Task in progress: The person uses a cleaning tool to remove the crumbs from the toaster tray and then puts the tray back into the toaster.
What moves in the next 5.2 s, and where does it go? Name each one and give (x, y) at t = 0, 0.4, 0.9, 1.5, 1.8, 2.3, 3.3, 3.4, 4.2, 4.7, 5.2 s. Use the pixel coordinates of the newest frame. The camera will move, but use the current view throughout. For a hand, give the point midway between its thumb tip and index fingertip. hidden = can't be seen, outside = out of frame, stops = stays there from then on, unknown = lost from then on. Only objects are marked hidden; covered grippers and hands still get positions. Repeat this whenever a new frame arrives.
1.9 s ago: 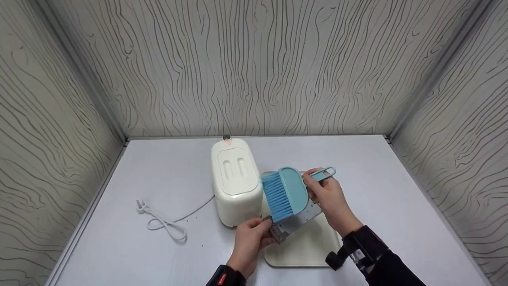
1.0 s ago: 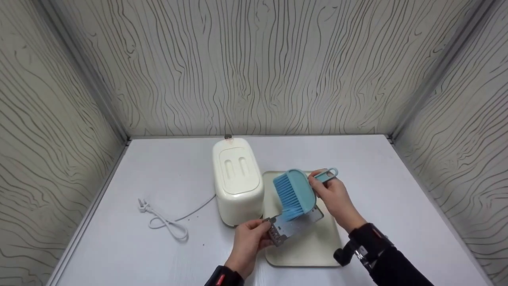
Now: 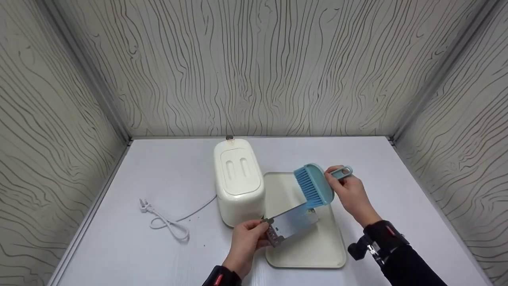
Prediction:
blue hand brush: (318, 184) (317, 182) (304, 186) (296, 194) (297, 197) (296, 205) (310, 203) (314, 202) (326, 199) (327, 195) (318, 194)
metal toaster crumb tray: (292, 223) (292, 224) (294, 225) (294, 226) (296, 228) (297, 233) (290, 228) (291, 227) stops
right hand: (332, 181) (333, 178) (324, 180) (316, 187) (318, 190) (315, 197) (328, 195) (331, 195) (340, 193) (343, 190) (339, 188)

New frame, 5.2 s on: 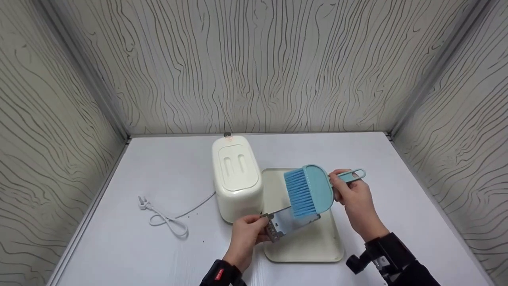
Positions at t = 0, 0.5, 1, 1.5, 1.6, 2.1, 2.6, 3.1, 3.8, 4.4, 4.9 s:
blue hand brush: (315, 189) (302, 197) (295, 204) (295, 207) (296, 207) (305, 207) (319, 201) (326, 199) (331, 191) (321, 190) (327, 199)
metal toaster crumb tray: (291, 221) (293, 228) (272, 231) (272, 231) (271, 230) (278, 223) (289, 217) stops
right hand: (336, 183) (323, 189) (316, 195) (314, 198) (315, 198) (323, 197) (335, 195) (340, 193) (348, 187) (341, 188) (347, 197)

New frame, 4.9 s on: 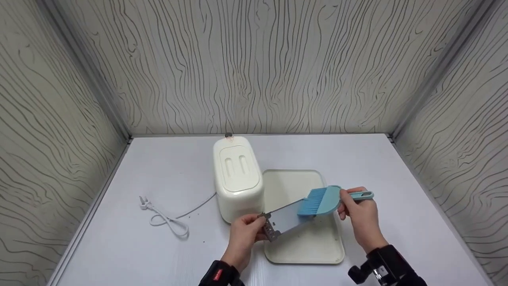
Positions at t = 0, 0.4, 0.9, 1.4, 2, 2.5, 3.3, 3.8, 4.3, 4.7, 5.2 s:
blue hand brush: (328, 200) (330, 205) (335, 206) (336, 208) (340, 199) (322, 189) (291, 196) (299, 196) (314, 194) (325, 191) (325, 192)
right hand: (348, 199) (351, 203) (356, 204) (357, 205) (360, 199) (344, 185) (309, 187) (316, 188) (332, 187) (340, 187) (338, 189)

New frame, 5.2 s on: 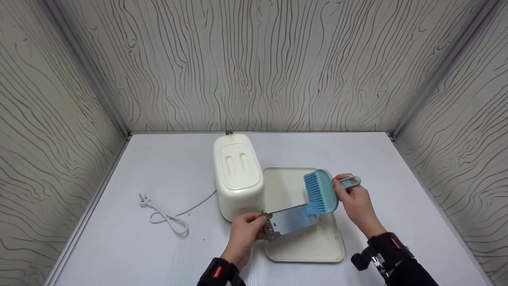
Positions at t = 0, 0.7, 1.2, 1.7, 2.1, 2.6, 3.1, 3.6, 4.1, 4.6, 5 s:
blue hand brush: (326, 191) (324, 187) (304, 193) (295, 203) (300, 204) (317, 200) (328, 198) (327, 199) (318, 193) (302, 204) (298, 212)
metal toaster crumb tray: (291, 220) (292, 220) (293, 223) (297, 229) (278, 228) (291, 222) (292, 221) (291, 219) (290, 219) (274, 225) (270, 228)
right hand: (340, 188) (342, 183) (325, 186) (314, 193) (318, 194) (334, 192) (342, 193) (341, 193) (338, 187) (322, 195) (316, 201)

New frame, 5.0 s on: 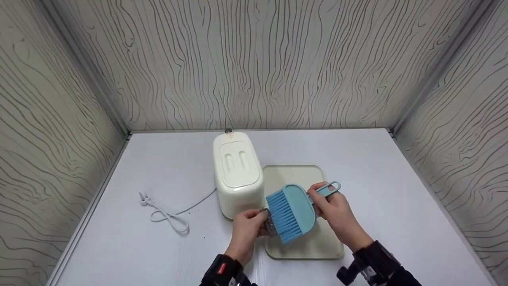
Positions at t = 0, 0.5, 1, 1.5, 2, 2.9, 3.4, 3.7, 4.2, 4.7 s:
blue hand brush: (298, 209) (315, 205) (330, 202) (329, 202) (333, 189) (325, 198) (327, 205) (329, 207) (331, 207) (343, 185)
metal toaster crumb tray: (270, 225) (286, 216) (288, 214) (288, 214) (288, 214) (287, 216) (285, 212) stops
right hand: (315, 198) (331, 196) (345, 196) (344, 197) (350, 187) (344, 195) (347, 201) (348, 203) (349, 203) (363, 190)

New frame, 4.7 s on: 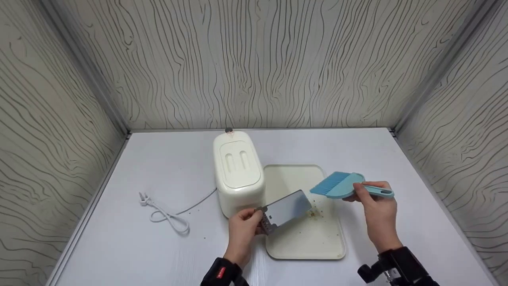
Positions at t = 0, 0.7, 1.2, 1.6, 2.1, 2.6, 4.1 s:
blue hand brush: (344, 186) (371, 192) (368, 196) (366, 197) (363, 197) stops
right hand: (364, 191) (385, 197) (388, 204) (387, 212) (384, 219) (379, 226) (356, 211)

